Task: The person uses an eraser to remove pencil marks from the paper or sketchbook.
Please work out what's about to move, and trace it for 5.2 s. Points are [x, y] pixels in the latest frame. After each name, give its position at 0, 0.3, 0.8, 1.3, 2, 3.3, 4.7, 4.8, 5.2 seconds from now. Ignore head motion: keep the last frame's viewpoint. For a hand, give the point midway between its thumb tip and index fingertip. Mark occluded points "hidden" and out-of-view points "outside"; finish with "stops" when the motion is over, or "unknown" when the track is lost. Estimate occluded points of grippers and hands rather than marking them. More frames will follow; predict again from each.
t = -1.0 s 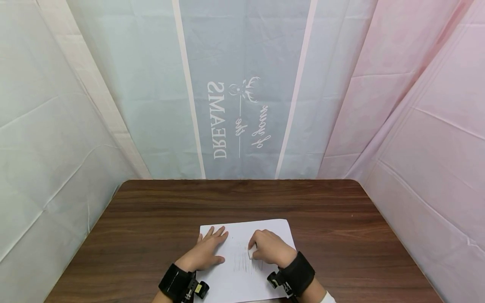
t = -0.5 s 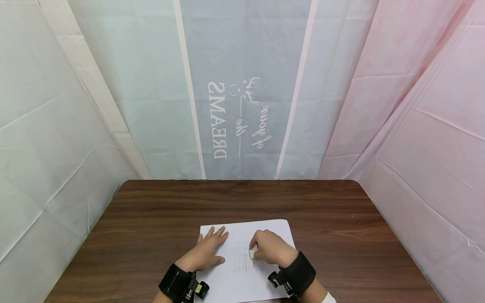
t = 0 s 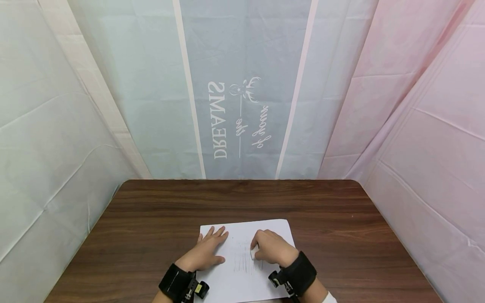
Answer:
small white eraser: [253, 253] [254, 253] [256, 253] [257, 253] [259, 253] [264, 253] [270, 253] stops
right hand: [258, 257] [259, 257] [260, 257] [262, 257] [264, 258] [269, 257] [275, 257] stops

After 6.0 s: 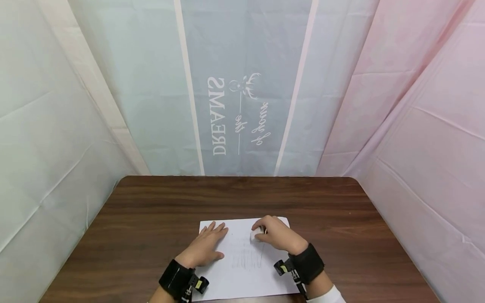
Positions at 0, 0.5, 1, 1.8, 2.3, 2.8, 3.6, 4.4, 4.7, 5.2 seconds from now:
small white eraser: [255, 234] [240, 240] [236, 238] [234, 238] [230, 239] [230, 239] stops
white paper sheet with pencil marks: [246, 256] [245, 255] [244, 248] stops
right hand: [256, 237] [241, 242] [236, 241] [233, 243] [230, 242] [231, 244] [232, 244] [234, 244] stops

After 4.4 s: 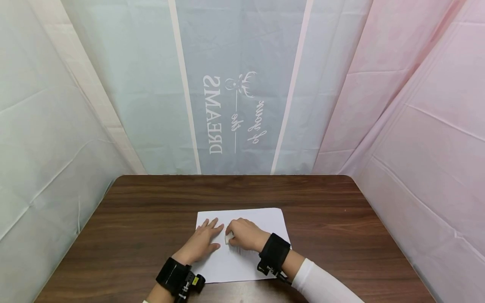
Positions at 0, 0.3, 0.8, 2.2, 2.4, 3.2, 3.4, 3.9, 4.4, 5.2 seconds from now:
small white eraser: [229, 238] [229, 238] [231, 237] [234, 238] [234, 238] [236, 238] [237, 238] [238, 238] stops
right hand: [231, 242] [232, 242] [233, 242] [237, 241] [237, 241] [239, 242] [239, 242] [241, 242] stops

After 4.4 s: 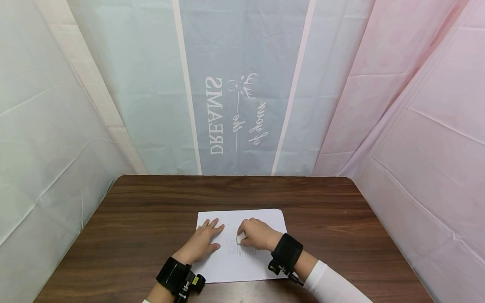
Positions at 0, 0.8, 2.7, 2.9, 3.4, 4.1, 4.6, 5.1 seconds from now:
small white eraser: [240, 238] [241, 238] [245, 238] [246, 238] [247, 238] stops
right hand: [243, 242] [245, 243] [249, 242] [249, 242] [250, 242] [252, 242] stops

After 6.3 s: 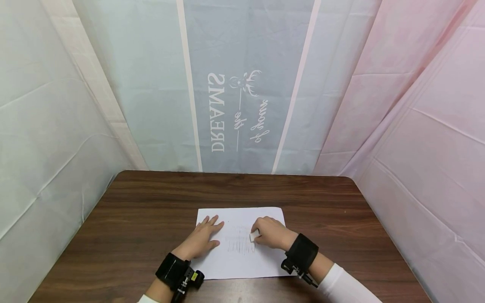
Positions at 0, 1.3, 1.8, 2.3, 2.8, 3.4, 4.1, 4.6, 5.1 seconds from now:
small white eraser: [254, 236] [257, 236] [258, 236] [259, 236] [261, 236] [262, 237] [265, 237] [265, 236] [256, 230]
right hand: [257, 239] [261, 240] [262, 239] [264, 239] [265, 239] [267, 240] [269, 240] [267, 240] [256, 233]

